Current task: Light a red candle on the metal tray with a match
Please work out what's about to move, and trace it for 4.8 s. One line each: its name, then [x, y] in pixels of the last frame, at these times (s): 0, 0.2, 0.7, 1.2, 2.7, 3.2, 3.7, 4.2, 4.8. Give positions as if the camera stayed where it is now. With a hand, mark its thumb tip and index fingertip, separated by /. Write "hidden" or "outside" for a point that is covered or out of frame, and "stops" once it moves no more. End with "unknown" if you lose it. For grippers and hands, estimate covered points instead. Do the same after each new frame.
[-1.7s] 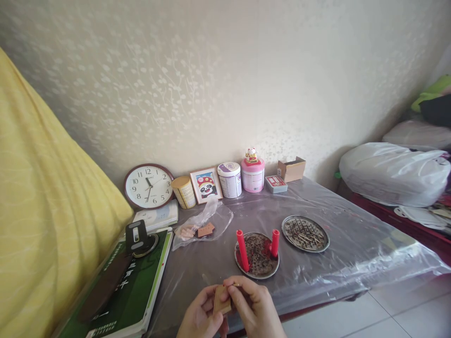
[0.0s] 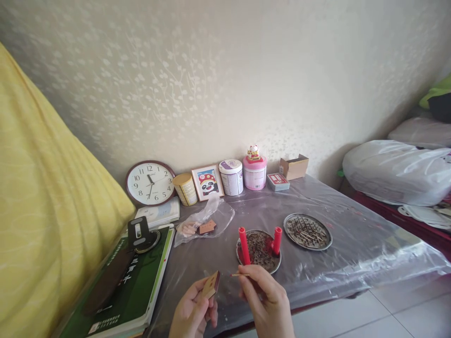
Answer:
small brown matchbox: [210, 286] [211, 288] [212, 288] [184, 280] [180, 273] stops
wooden matchstick: [239, 275] [236, 277] [228, 293] [235, 273] [239, 268] stops
left hand: [205, 294]/[214, 280] [206, 297]/[216, 282] [208, 297]/[217, 283] [179, 286]/[190, 274] [175, 278]/[184, 270] [176, 276]/[185, 270] stops
right hand: [241, 277]/[236, 274] [243, 282]/[236, 279] [235, 298]/[226, 296] [242, 269]/[239, 267] [247, 261]/[247, 274] stops

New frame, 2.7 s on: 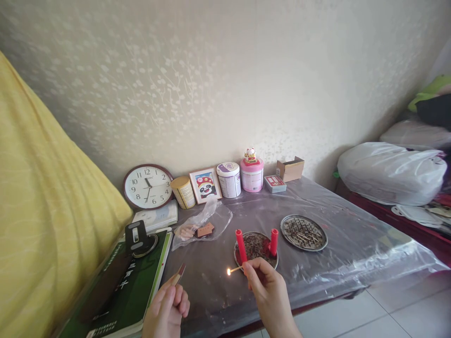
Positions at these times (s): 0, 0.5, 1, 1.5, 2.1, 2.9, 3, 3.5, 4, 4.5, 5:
wooden matchstick: [236, 269] [236, 268] [235, 269] [235, 269] [235, 270] [235, 270] [235, 270] [235, 270] [235, 270] [236, 268] [242, 253]
right hand: [244, 263]/[244, 276] [244, 264]/[243, 276] [244, 264]/[242, 275] [243, 264]/[242, 277] [242, 265]/[241, 276] [242, 264]/[242, 277] [242, 264]/[242, 277] [243, 264]/[244, 278] [244, 263]/[245, 278] [244, 261]/[246, 277] [250, 250]/[248, 262]

